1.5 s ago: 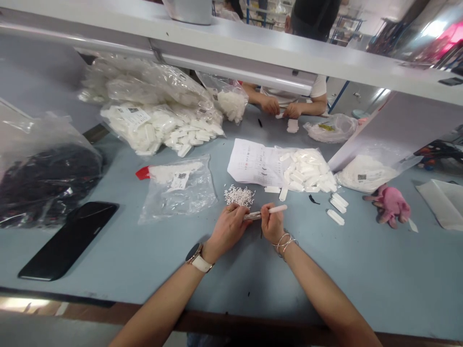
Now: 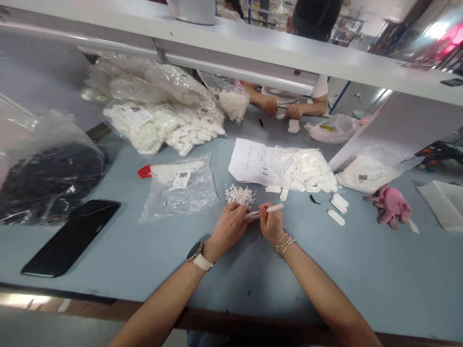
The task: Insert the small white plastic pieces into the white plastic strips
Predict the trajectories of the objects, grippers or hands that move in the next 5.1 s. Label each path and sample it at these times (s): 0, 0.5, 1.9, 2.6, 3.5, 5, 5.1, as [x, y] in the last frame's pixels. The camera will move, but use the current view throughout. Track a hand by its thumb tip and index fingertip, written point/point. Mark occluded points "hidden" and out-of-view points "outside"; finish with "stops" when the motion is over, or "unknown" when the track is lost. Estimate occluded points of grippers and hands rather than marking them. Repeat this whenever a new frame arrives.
pale pink pen-like tool: [271, 209] [281, 208] [277, 210] [265, 213] [268, 211] [276, 211] [275, 211]

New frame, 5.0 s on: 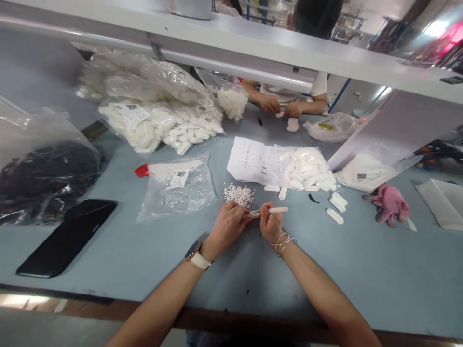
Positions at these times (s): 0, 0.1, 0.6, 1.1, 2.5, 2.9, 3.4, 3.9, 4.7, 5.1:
pale pink pen-like tool: [275, 210] [274, 210] [272, 210] [270, 206] [264, 211] [269, 214] [269, 212] stops

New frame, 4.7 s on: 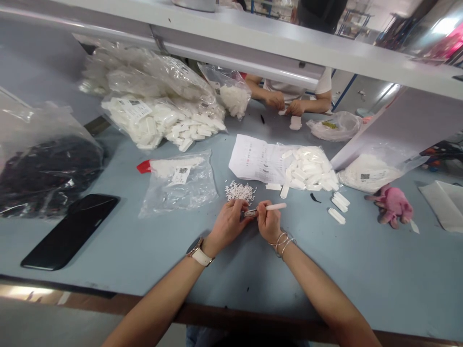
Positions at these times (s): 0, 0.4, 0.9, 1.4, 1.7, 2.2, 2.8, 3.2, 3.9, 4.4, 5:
pale pink pen-like tool: [273, 207] [271, 207] [271, 206] [262, 210] [276, 206] [271, 206] [275, 208] [272, 207] [273, 212] [268, 211] [272, 212]

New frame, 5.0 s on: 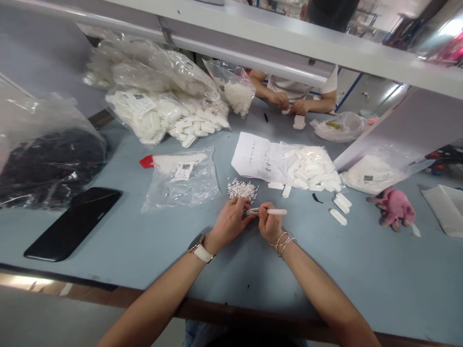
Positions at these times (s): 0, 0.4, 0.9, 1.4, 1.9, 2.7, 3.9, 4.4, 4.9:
pale pink pen-like tool: [273, 211] [272, 211] [265, 210] [273, 207] [269, 207] [287, 202] [280, 198] [275, 209] [301, 199]
white plastic strip: [252, 212] [252, 212] [249, 212] [252, 211] [251, 212] [256, 211] [255, 211] [255, 211] [292, 185]
right hand: [260, 209]/[255, 212] [259, 208]/[254, 211] [254, 207]/[252, 210] [260, 205]/[255, 211] [257, 205]/[253, 210] [275, 198]/[266, 209] [270, 197]/[266, 206] [267, 194]/[263, 196] [289, 188]/[295, 192]

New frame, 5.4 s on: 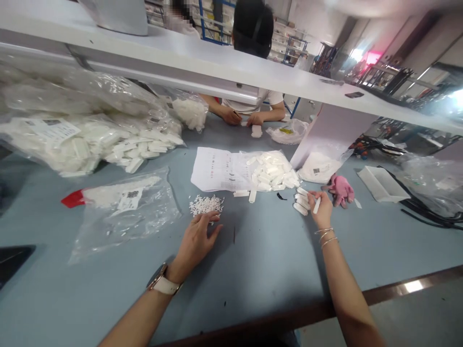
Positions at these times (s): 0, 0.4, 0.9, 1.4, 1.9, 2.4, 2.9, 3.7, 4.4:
pale pink pen-like tool: [317, 204] [264, 207] [276, 210] [243, 243] [244, 236] [239, 234] stops
white plastic strip: [252, 196] [252, 196] [249, 206] [221, 222] [222, 226] [217, 227] stops
left hand: [220, 224]/[219, 215] [219, 224]/[220, 215] [220, 223]/[222, 219] [223, 222]/[222, 214] [219, 221]/[215, 221] [211, 219]/[210, 206] [206, 213]/[209, 212] [204, 210]/[209, 208] [202, 214]/[207, 209]
right hand: [308, 194]/[314, 199] [254, 198]/[262, 199] [257, 206]/[266, 207] [226, 230]/[238, 231] [227, 231]/[237, 229] [224, 231]/[232, 227] stops

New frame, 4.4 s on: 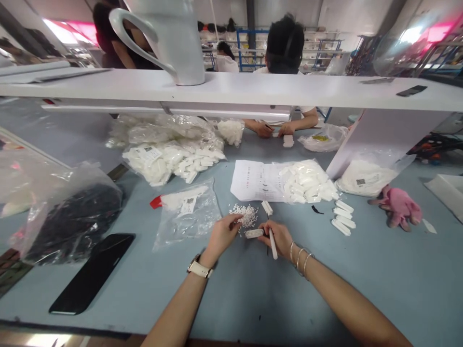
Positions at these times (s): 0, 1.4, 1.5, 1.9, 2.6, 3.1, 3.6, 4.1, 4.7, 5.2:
pale pink pen-like tool: [273, 243] [274, 246] [274, 247] [271, 251] [273, 249] [275, 246] [265, 232] [270, 232] [274, 240] [270, 247]
left hand: [239, 221]/[243, 217] [246, 230]/[249, 230] [246, 231]/[249, 231] [249, 233]/[250, 236] [250, 238]/[250, 233] [252, 240]/[253, 235] [249, 238]/[250, 235] [249, 237]/[251, 234] [252, 236]/[251, 232] [254, 238]/[252, 235]
right hand: [260, 238]/[268, 235] [262, 235]/[267, 237] [262, 236]/[267, 238] [260, 237]/[262, 241] [259, 239]/[263, 241] [260, 237]/[269, 238] [261, 216]/[259, 221] [261, 221]/[263, 225] [260, 230]/[268, 231] [260, 232]/[263, 237]

